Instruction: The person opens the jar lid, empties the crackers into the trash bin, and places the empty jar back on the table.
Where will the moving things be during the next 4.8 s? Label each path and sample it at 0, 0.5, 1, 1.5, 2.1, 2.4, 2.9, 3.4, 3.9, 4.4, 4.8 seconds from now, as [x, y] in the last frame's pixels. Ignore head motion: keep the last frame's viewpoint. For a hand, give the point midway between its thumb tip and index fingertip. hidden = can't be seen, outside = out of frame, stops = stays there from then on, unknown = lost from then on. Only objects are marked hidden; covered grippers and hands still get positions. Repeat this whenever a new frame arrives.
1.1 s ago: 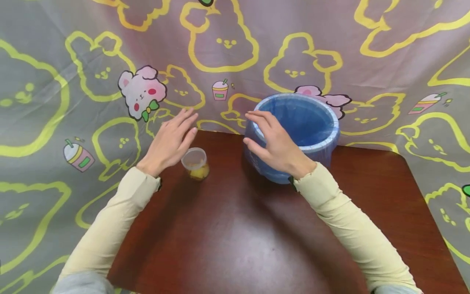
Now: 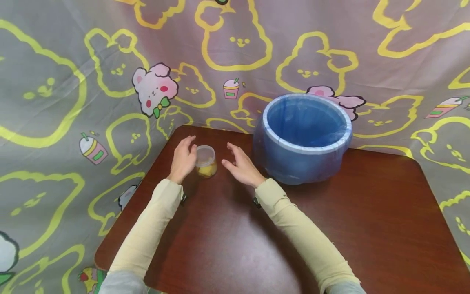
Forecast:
clear lidded plastic jar of crackers: [206, 161] [206, 161] [206, 161] [204, 161] [203, 160] [204, 161] [204, 161] [204, 161] [206, 161] [210, 164] [213, 167]
left hand: [194, 140] [190, 141] [191, 143] [192, 145] [195, 147] [196, 147] [197, 148] [198, 149] [200, 151] [206, 152] [210, 154]
right hand: [225, 152] [216, 153] [212, 155] [209, 156] [209, 157] [209, 158] [209, 159] [209, 160] [212, 160] [217, 160] [220, 161]

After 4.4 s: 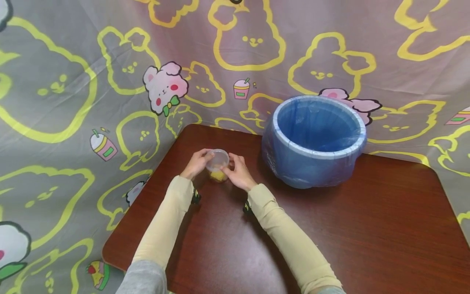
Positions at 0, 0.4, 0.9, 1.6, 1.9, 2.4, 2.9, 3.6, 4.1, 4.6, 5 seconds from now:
clear lidded plastic jar of crackers: [217, 164] [221, 167] [224, 169] [224, 170] [225, 171] [227, 174] [230, 175] [234, 178] [236, 180] [238, 182] [239, 183]
left hand: [214, 152] [218, 155] [221, 157] [221, 157] [221, 159] [222, 161] [224, 163] [228, 167] [229, 167] [231, 170] [231, 171]
right hand: [225, 160] [228, 162] [230, 163] [230, 164] [231, 165] [234, 166] [237, 167] [242, 170] [243, 171] [245, 173] [246, 175]

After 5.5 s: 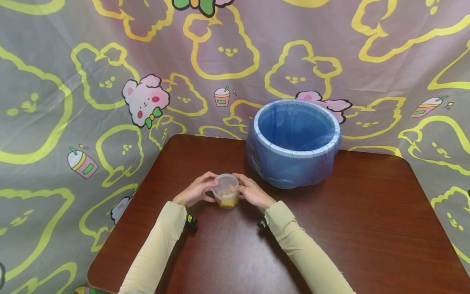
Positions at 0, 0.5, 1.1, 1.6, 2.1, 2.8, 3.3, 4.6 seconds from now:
clear lidded plastic jar of crackers: [227, 191] [229, 193] [233, 196] [236, 199] [239, 200] [244, 203] [247, 204] [259, 207]
left hand: [218, 182] [222, 184] [225, 187] [227, 189] [232, 189] [237, 193] [243, 192] [255, 196]
right hand: [233, 181] [237, 184] [241, 185] [243, 187] [246, 188] [251, 191] [255, 191] [267, 194]

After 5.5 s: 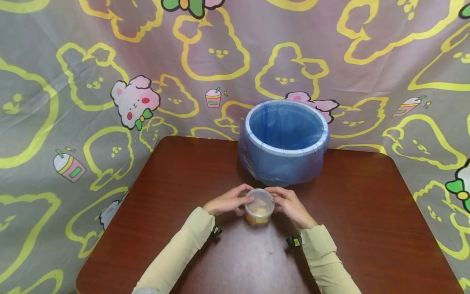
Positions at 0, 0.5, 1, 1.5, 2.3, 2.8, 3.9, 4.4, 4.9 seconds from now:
clear lidded plastic jar of crackers: [258, 207] [264, 209] [270, 210] stops
left hand: [255, 197] [260, 198] [266, 200] [269, 201] [274, 204] [280, 211] [279, 212] [277, 213] [275, 212]
right hand: [267, 194] [273, 197] [279, 199] [283, 200] [279, 212] stops

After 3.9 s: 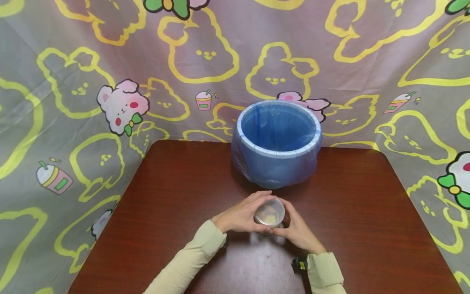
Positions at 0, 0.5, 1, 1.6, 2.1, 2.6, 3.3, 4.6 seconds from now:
left hand: [273, 215] [271, 215] [270, 215] [265, 213] [262, 212] [262, 211] [266, 212] [276, 214]

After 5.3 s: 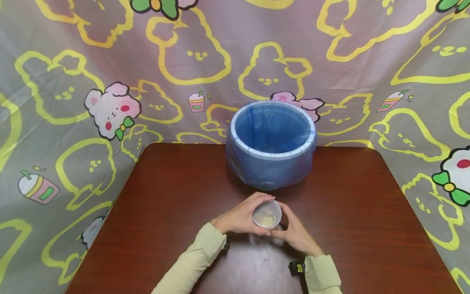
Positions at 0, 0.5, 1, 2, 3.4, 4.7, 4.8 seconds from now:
left hand: [272, 217] [270, 218] [267, 218] [263, 217] [256, 214] stops

